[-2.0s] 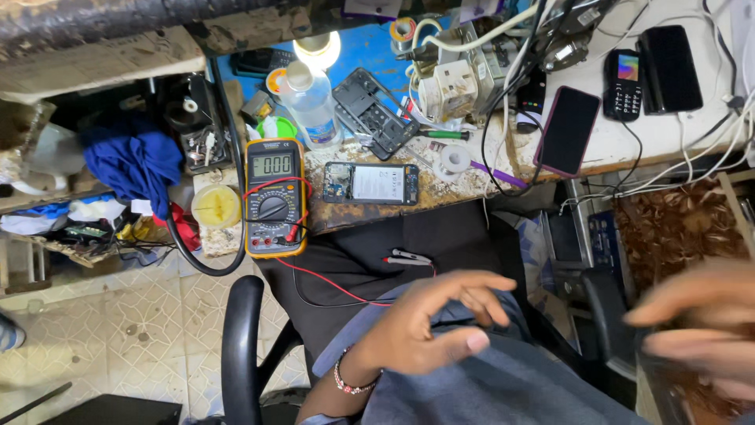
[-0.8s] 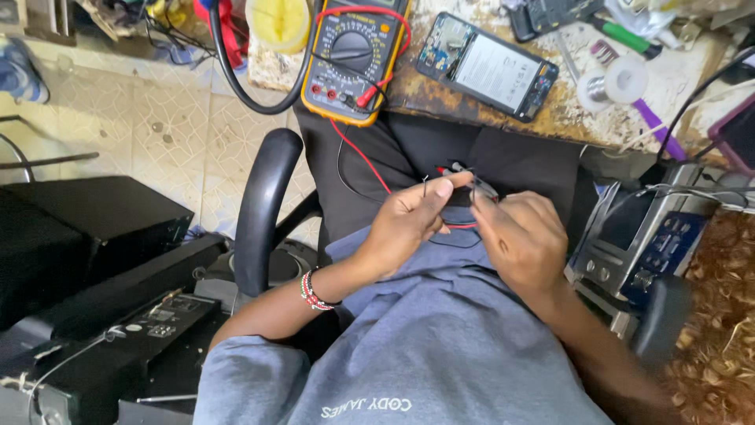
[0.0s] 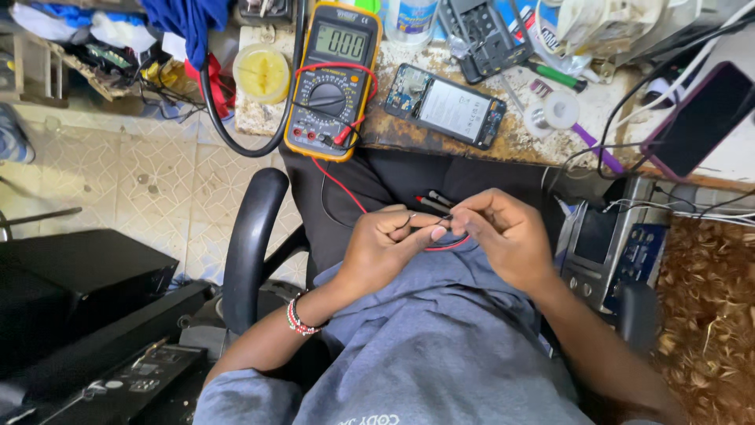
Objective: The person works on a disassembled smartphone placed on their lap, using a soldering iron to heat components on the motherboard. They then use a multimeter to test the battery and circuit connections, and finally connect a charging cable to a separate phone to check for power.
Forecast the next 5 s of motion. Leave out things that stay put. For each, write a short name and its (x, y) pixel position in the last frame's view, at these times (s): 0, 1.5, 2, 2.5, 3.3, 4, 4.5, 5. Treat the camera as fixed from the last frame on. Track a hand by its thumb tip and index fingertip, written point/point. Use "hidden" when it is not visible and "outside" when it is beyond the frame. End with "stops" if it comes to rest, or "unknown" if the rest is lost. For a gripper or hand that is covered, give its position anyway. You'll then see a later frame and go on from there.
soldering iron with taped handle: hidden (639, 259) (522, 127) (508, 111) (503, 116) (501, 115) (496, 112) (495, 112)
short thin black wire: (427, 220) (415, 116) (421, 96) (419, 92) stops
left hand: (444, 238)/(446, 222) (412, 127)/(407, 131) (420, 106)/(413, 103) (417, 102)/(411, 101) stops
right hand: (462, 221)/(456, 218) (625, 260)/(648, 278) (528, 136)/(530, 119) (517, 111)/(513, 103) (514, 110)/(505, 111) (509, 109)/(502, 109) stops

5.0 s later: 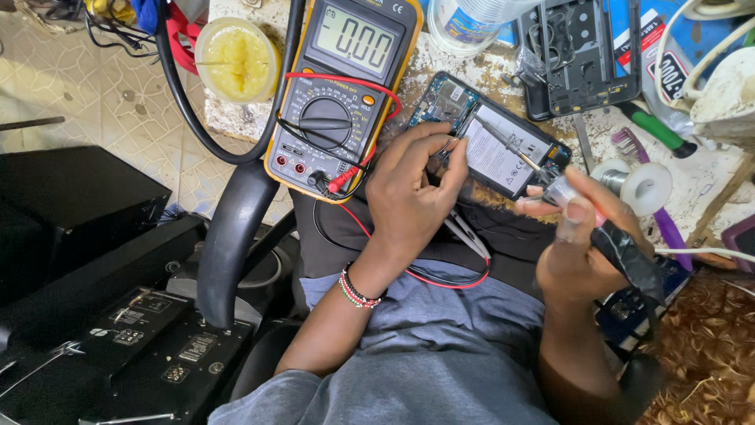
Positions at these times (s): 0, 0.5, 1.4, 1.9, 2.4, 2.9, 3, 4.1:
soldering iron with taped handle: (566, 194) (583, 196) (596, 200) (600, 207) (595, 205) (597, 206) (595, 206) (566, 217)
short thin black wire: (464, 135) (464, 135) (453, 156) (462, 179) (473, 185) (465, 182) (455, 173) (459, 159)
left hand: (460, 147)/(450, 151) (460, 147)/(447, 149) (451, 169)/(443, 142) (462, 196)/(456, 185) (468, 199)/(461, 194) (458, 198)/(449, 198) (451, 182)/(445, 184) (450, 166)/(444, 179)
right hand: (583, 205)/(575, 178) (606, 210)/(593, 181) (618, 215)/(601, 186) (624, 228)/(609, 193) (622, 228)/(608, 195) (624, 229)/(609, 197) (619, 228)/(607, 197) (591, 228)/(572, 202)

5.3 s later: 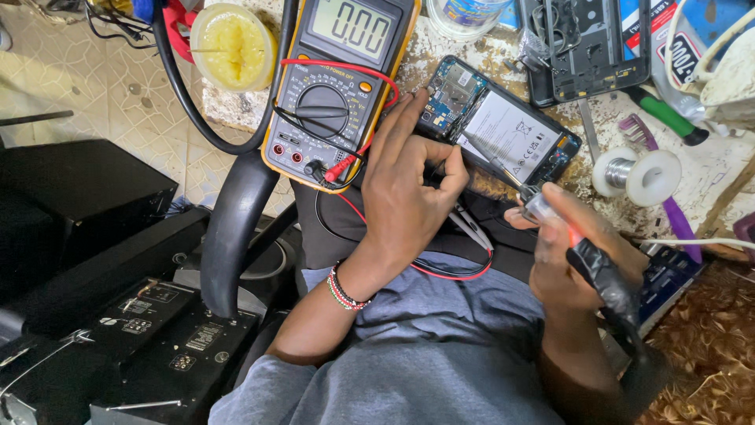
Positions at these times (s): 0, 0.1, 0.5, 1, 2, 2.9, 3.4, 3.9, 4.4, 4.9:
opened smartphone with white battery: (498, 125) (498, 125) (502, 128) (501, 128) (500, 150) (505, 165) (496, 161) (523, 160) (516, 161) (507, 169)
soldering iron with taped handle: (543, 210) (537, 214) (566, 220) (576, 221) outside hidden hidden hidden hidden hidden
short thin black wire: (458, 144) (458, 144) (460, 145) (460, 146) (454, 161) (452, 167) (451, 171) hidden hidden hidden
left hand: (448, 152)/(441, 165) (449, 152)/(441, 165) (451, 153)/(444, 168) (450, 154)/(443, 170) (446, 171)/(432, 189) (448, 183)/(436, 190) (446, 180)/(429, 191) (463, 181)/(452, 186) (455, 183)/(444, 192) (455, 187)/(444, 192)
right hand: (558, 226)/(552, 195) (549, 233)/(551, 200) (590, 241)/(584, 208) (603, 236)/(587, 204) outside unknown

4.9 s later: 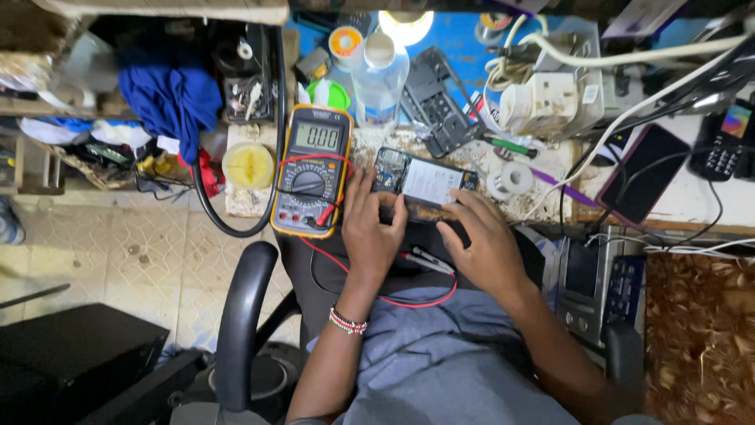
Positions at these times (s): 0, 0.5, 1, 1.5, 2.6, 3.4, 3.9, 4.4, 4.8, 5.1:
left hand: (399, 201)/(393, 205) (412, 200)/(400, 195) (404, 198)/(397, 194) (393, 199)/(386, 189) (386, 192)/(386, 173) stops
right hand: (440, 231)/(446, 211) (452, 217)/(456, 204) stops

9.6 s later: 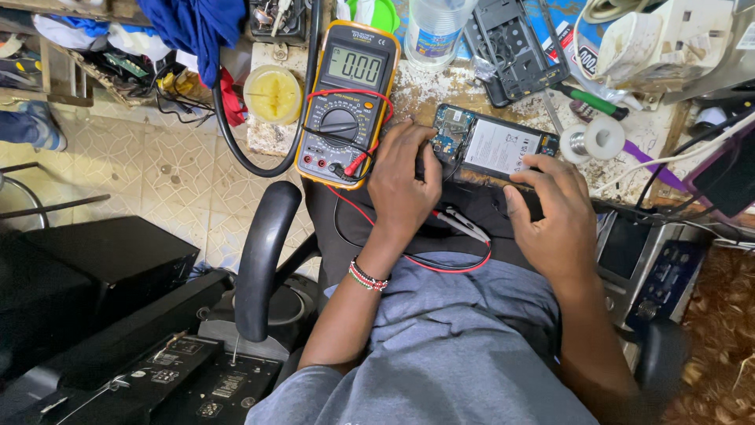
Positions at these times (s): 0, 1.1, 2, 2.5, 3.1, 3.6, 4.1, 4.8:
grey multimeter probe with red lead: (461, 228) (461, 228) (461, 228) (461, 228) (461, 228) (456, 231) (451, 277) (404, 199)
grey multimeter probe with black lead: (467, 222) (467, 222) (467, 222) (467, 222) (467, 222) (465, 220) (490, 272) (559, 250)
left hand: (428, 150)/(435, 137) (406, 156)/(425, 133) (411, 166)/(436, 147) (411, 171)/(436, 149) (464, 261)/(458, 256) (451, 244)/(454, 224) (449, 272)/(452, 255) (452, 204)/(444, 196)
right hand: (510, 192)/(516, 181) (547, 199)/(542, 192) unknown

